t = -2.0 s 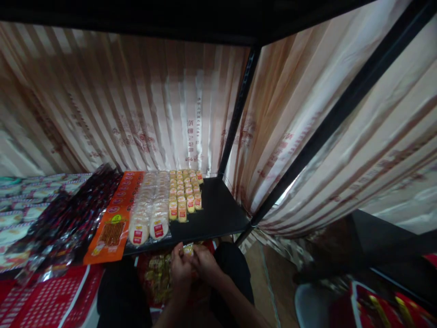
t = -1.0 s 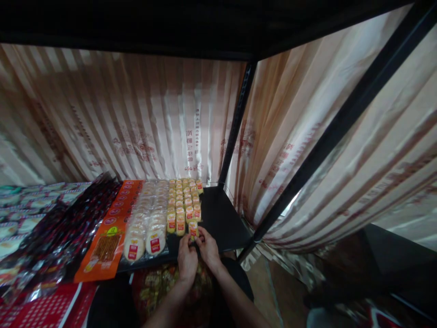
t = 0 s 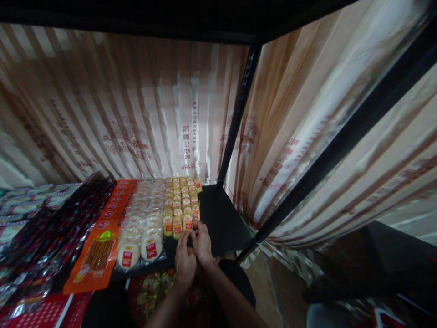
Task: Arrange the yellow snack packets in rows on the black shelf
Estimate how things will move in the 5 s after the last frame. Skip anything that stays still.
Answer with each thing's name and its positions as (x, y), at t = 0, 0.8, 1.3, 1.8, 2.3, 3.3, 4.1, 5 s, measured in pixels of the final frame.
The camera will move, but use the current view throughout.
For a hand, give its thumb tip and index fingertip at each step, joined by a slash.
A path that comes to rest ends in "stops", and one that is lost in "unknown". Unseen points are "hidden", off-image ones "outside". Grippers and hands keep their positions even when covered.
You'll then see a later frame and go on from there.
yellow snack packet with red label: hidden hidden hidden hidden (188, 279) (206, 233) (198, 219) (197, 220)
left hand: (187, 251)/(190, 234) (186, 277)/(193, 279) (191, 286)/(196, 288) (186, 287)/(190, 282) (182, 288)/(185, 283) (199, 247)/(201, 233) (199, 240)/(201, 226) (195, 242)/(201, 230)
right hand: (194, 232)/(191, 226) (196, 263)/(191, 261) unknown

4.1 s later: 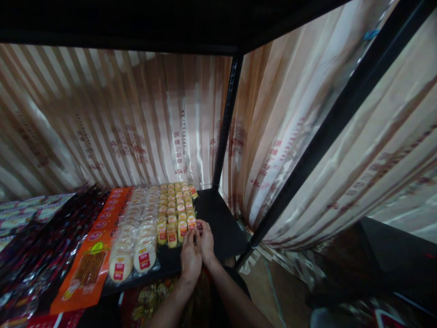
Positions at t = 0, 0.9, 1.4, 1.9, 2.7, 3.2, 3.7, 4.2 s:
left hand: (193, 246)/(195, 231) (189, 249)/(196, 235) (190, 242)/(192, 227) (193, 238)/(191, 224) (191, 231)/(191, 219) stops
right hand: (198, 229)/(194, 224) (199, 211)/(197, 206) (195, 206)/(192, 200) unknown

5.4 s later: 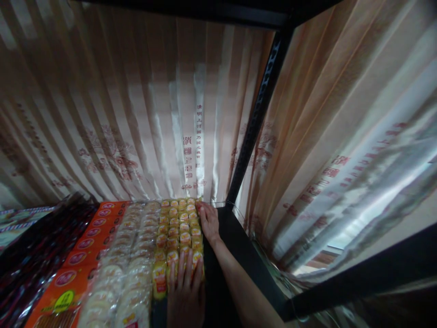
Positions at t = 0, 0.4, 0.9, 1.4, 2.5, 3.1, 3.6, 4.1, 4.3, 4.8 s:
left hand: (205, 281)/(201, 259) (205, 280)/(201, 258) (205, 281)/(201, 259) (205, 281)/(201, 259) (205, 282)/(201, 260) (205, 282)/(201, 260) (203, 287)/(202, 265) (172, 222)/(174, 209) (175, 216)/(177, 206) (188, 217)/(189, 206)
right hand: (201, 208)/(196, 204) (195, 210)/(188, 207) (207, 216)/(200, 209) (205, 218)/(195, 217) (194, 210)/(186, 209) (205, 209)/(201, 204) (218, 255)/(213, 240) (164, 277)/(188, 247) (166, 276)/(189, 247) (164, 277)/(190, 249)

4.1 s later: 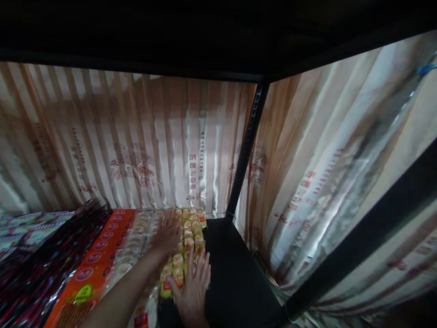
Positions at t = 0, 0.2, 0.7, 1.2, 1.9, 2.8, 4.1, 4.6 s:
left hand: (178, 228)/(180, 216) (180, 223)/(182, 215) (191, 225)/(193, 215) (197, 225)/(197, 216) (189, 263)/(190, 242) (194, 288)/(197, 265) unknown
right hand: (170, 277)/(191, 251) (171, 277)/(193, 251) (169, 277)/(194, 252) (169, 278)/(194, 251) (207, 254)/(213, 244) (206, 237)/(201, 227) outside unknown

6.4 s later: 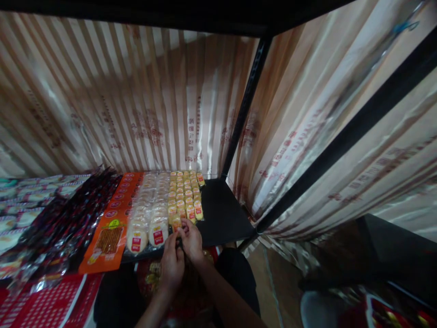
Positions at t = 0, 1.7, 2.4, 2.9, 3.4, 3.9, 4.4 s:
yellow snack packet with red label: hidden hidden hidden (176, 290) (189, 262) (188, 232) (183, 224)
left hand: (177, 248)/(178, 234) (176, 299)/(181, 297) (183, 292)/(186, 294) (179, 295)/(182, 284) (189, 268)/(186, 259) (182, 248)/(184, 237) (179, 245)/(183, 232)
right hand: (181, 229)/(179, 222) (183, 290)/(180, 290) unknown

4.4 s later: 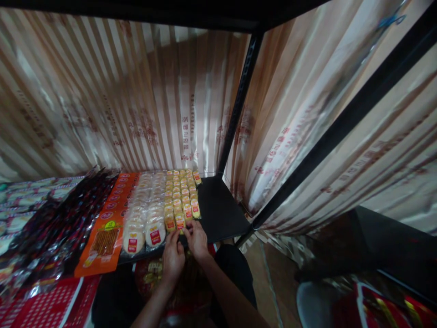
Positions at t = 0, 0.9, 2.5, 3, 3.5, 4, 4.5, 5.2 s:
yellow snack packet with red label: hidden hidden (181, 262) (188, 255) (196, 225) (190, 221) stops
left hand: (177, 243)/(180, 231) (173, 262)/(182, 261) (182, 279)/(184, 275) (186, 260)/(187, 256) (187, 240)/(188, 231) (186, 239)/(191, 231) (183, 239)/(188, 228) (190, 284)/(194, 282)
right hand: (186, 229)/(185, 226) (189, 247)/(186, 250) (189, 261)/(187, 266) (189, 259)/(189, 252) (197, 229)/(196, 227) (194, 225)/(194, 220) (192, 226)/(194, 226) (193, 262)/(193, 268)

